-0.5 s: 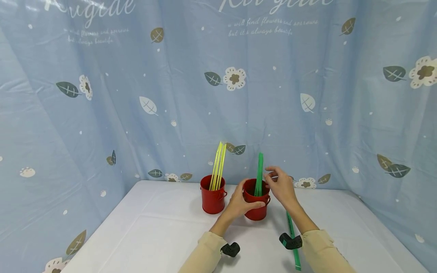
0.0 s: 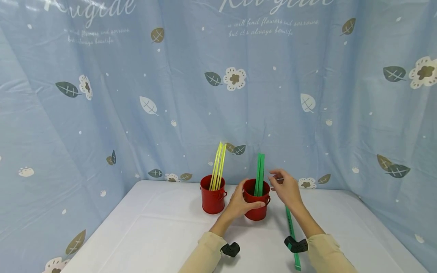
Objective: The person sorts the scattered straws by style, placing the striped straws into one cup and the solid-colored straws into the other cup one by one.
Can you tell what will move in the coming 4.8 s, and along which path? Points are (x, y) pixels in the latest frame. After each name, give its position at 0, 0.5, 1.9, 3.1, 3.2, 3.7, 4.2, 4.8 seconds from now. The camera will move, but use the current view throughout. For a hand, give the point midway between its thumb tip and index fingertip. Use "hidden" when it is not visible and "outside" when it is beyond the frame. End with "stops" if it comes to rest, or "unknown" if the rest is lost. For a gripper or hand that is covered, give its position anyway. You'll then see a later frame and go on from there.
right hand: (269, 177) (275, 186) (288, 218) (287, 220) (288, 220) (288, 219) (289, 218) (287, 213)

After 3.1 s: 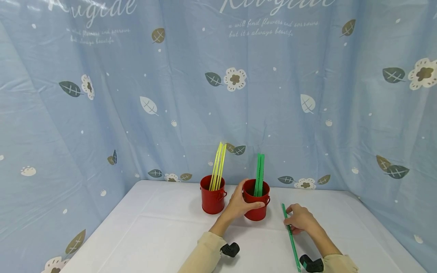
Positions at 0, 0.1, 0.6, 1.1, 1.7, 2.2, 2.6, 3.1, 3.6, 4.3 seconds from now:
green straw: (291, 235) (291, 235) (292, 234) (292, 233) (291, 228) (286, 219) (284, 209) (282, 196) (275, 176) (267, 155)
right hand: (287, 220) (287, 220) (288, 219) (288, 218) (287, 214) (285, 203) (284, 193) (281, 182) (275, 164) (268, 144)

